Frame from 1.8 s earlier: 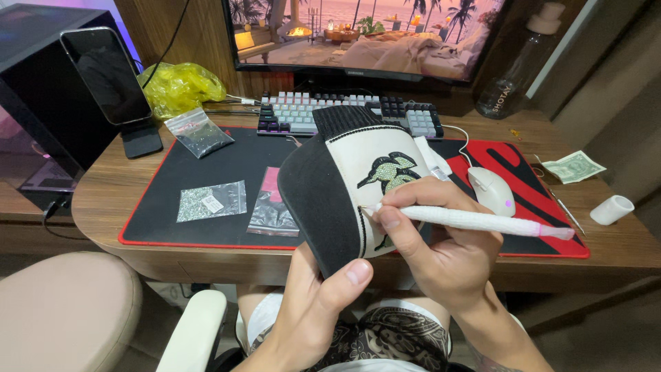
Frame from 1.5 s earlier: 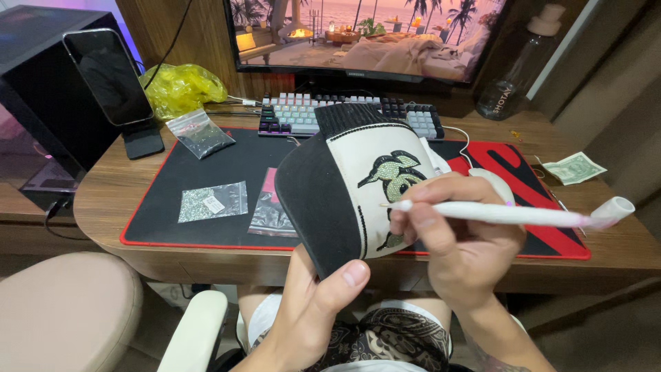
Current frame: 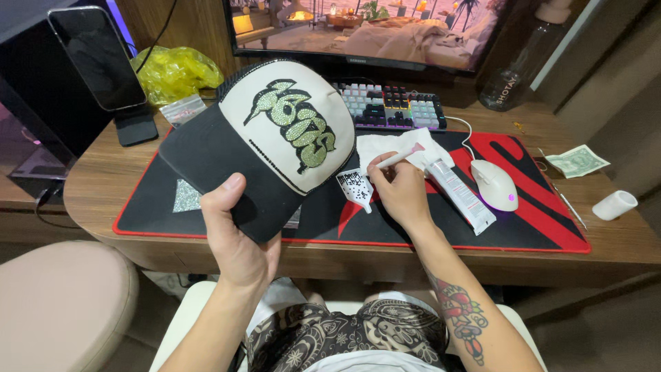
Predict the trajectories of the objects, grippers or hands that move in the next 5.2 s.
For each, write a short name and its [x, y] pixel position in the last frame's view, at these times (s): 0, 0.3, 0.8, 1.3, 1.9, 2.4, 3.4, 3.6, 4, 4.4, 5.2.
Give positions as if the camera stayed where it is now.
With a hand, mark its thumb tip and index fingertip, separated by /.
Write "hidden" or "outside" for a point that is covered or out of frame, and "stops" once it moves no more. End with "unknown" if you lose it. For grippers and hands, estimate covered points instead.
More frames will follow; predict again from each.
black and white trucker cap: [264, 145] [267, 146] [271, 147] [272, 148] [322, 163] [352, 177] stops
white rhinestone picker pen with pink end: [396, 158] [394, 159] [394, 158] [397, 157] [480, 162] [460, 202] [451, 210] stops
left hand: [236, 174]/[250, 142] [235, 176]/[254, 144] [240, 178]/[260, 145] [241, 177]/[260, 143] [320, 214]/[322, 177] [374, 252]/[385, 211] [372, 254]/[380, 209] [370, 255]/[378, 215] [369, 254]/[379, 209] stops
right hand: [372, 172]/[370, 171] [369, 173]/[367, 171] [369, 173]/[367, 171] [370, 171]/[368, 170] [422, 159]/[422, 160] [396, 193]/[396, 188] [387, 198]/[390, 191] stops

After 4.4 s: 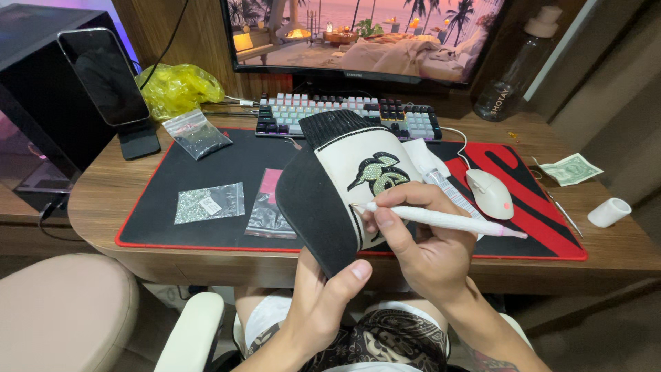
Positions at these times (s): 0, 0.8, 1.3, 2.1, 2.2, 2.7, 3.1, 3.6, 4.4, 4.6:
black and white trucker cap: [345, 188] [345, 188] [344, 188] [345, 189] [345, 189] [316, 169] [233, 145] [251, 147] [260, 149] [261, 150]
white rhinestone picker pen with pink end: [441, 219] [438, 218] [439, 218] [436, 217] [436, 217] [491, 204] [403, 171] [384, 163] stops
left hand: [363, 263]/[372, 220] [364, 263]/[371, 218] [363, 263]/[375, 222] [362, 261]/[372, 220] [362, 261]/[371, 220] [337, 237]/[342, 199] [248, 208]/[225, 164] [272, 211]/[260, 162] [276, 213]/[269, 166] [282, 213]/[274, 168]
right hand: [380, 209]/[383, 202] [378, 209]/[379, 202] [379, 209]/[380, 202] [376, 209]/[377, 202] [376, 208]/[377, 203] [434, 188]/[437, 183] [372, 174]/[376, 171] [359, 178]/[357, 177] stops

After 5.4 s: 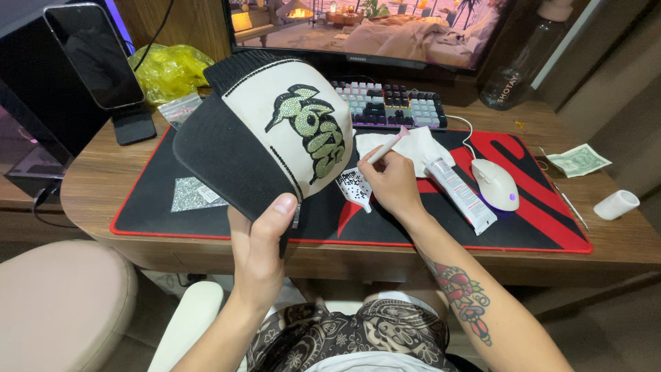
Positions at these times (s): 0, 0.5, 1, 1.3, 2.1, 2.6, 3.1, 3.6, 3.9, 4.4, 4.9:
black and white trucker cap: [268, 137] [271, 139] [287, 142] [351, 173] [368, 189] [366, 190] [365, 189] [366, 189] [366, 189] [364, 185] [349, 182]
white rhinestone picker pen with pink end: [385, 148] [384, 148] [457, 155] [505, 198] [488, 228] [483, 227] [480, 229] [484, 230] [482, 229] [502, 226] [543, 200]
left hand: [292, 206]/[282, 158] [296, 206]/[284, 158] [305, 202]/[313, 165] [379, 250]/[386, 200] [403, 293]/[395, 221] [400, 293]/[393, 223] [400, 291]/[393, 220] [401, 294]/[392, 222] [401, 293]/[392, 221] [395, 283]/[391, 217] [301, 221]/[314, 177]
right hand: [360, 165]/[360, 166] [361, 167]/[360, 167] [415, 154]/[414, 160] [438, 182]/[439, 181] [416, 208]/[416, 207] [412, 208]/[411, 207] [409, 210]/[410, 209] [412, 210]/[412, 211] [411, 209]/[411, 209] [426, 209]/[428, 210] [477, 183]/[478, 181]

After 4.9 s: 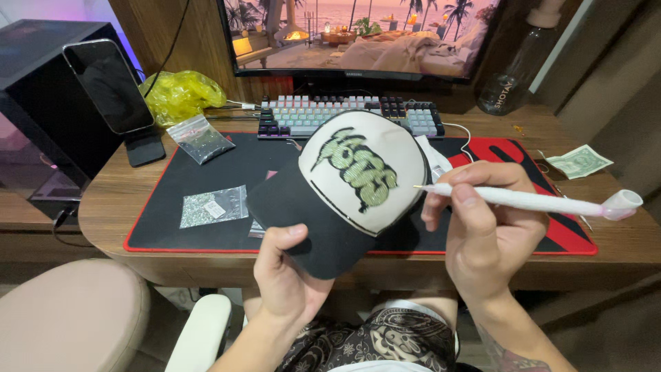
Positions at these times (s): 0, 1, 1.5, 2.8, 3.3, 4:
black and white trucker cap: [343, 191] [314, 172] [291, 168] [321, 175] [327, 168] [353, 171]
white rhinestone picker pen with pink end: [522, 200] [510, 189] [507, 186] [514, 175] [538, 164] [408, 264]
left hand: [298, 231]/[310, 188] [252, 201]/[277, 168] [315, 228]/[285, 180] [331, 237]/[328, 192] [362, 256]/[347, 219] [379, 256]/[361, 212]
right hand: [459, 187]/[460, 186] [451, 179]/[450, 176] [448, 178]/[448, 176] [459, 163]/[460, 162] [483, 147]/[483, 149] [359, 233]/[366, 221]

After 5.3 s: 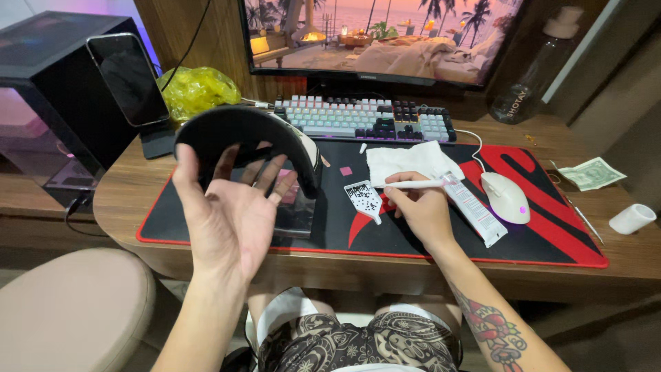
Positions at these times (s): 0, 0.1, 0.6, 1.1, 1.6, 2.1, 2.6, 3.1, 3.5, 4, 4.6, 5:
black and white trucker cap: [250, 139] [248, 141] [242, 135] [247, 139] [256, 140] [259, 143] [265, 149] [351, 192] [319, 167] [239, 142] [255, 147] [284, 162]
white rhinestone picker pen with pink end: [415, 184] [413, 183] [394, 166] [376, 161] [379, 158] [378, 158] [397, 155] [482, 193] [506, 191] [406, 219] stops
glue tube: [474, 210] [474, 210] [474, 210] [474, 210] [474, 210] [474, 210] [474, 210] [474, 210] [474, 210] [474, 210] [474, 210] [458, 193]
left hand: [178, 155]/[232, 150] [152, 158]/[226, 156] [183, 158]/[209, 126] [202, 168]/[221, 132] [209, 169]/[229, 138] [214, 170]/[233, 140] [224, 172]/[238, 148] [354, 230]/[360, 198] [320, 215]/[328, 194] [233, 162]/[248, 146] [249, 172]/[266, 158] [234, 158]/[268, 144]
right hand: [386, 191]/[385, 186] [385, 190]/[384, 186] [373, 180]/[370, 183] [359, 180]/[359, 184] [359, 177]/[359, 182] [360, 177]/[359, 183] [369, 171]/[368, 174] [404, 191]/[403, 193] [442, 164]/[449, 158] [402, 196]/[386, 194] [406, 212]/[399, 188] [445, 206]/[454, 175]

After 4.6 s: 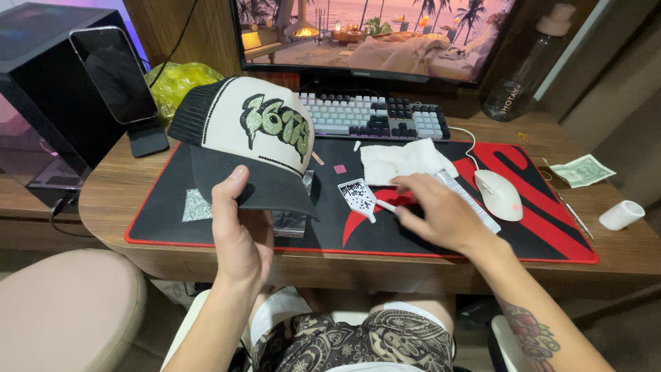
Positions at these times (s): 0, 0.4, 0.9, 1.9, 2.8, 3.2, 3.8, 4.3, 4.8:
black and white trucker cap: [246, 145] [276, 161] [323, 176] [384, 205] [380, 213] stops
glue tube: [467, 200] [451, 191] [498, 156] [541, 276] stops
left hand: [240, 170]/[257, 157] [224, 157]/[260, 142] [269, 183]/[308, 160] [369, 271]/[383, 221] [367, 277]/[377, 219] [367, 275]/[369, 211] [367, 280]/[372, 209] [367, 280]/[371, 215] [368, 282]/[372, 215]
right hand: [400, 209]/[393, 186] [438, 203]/[447, 172] [509, 196]/[535, 101] [437, 262]/[440, 223] [438, 266]/[440, 236] stops

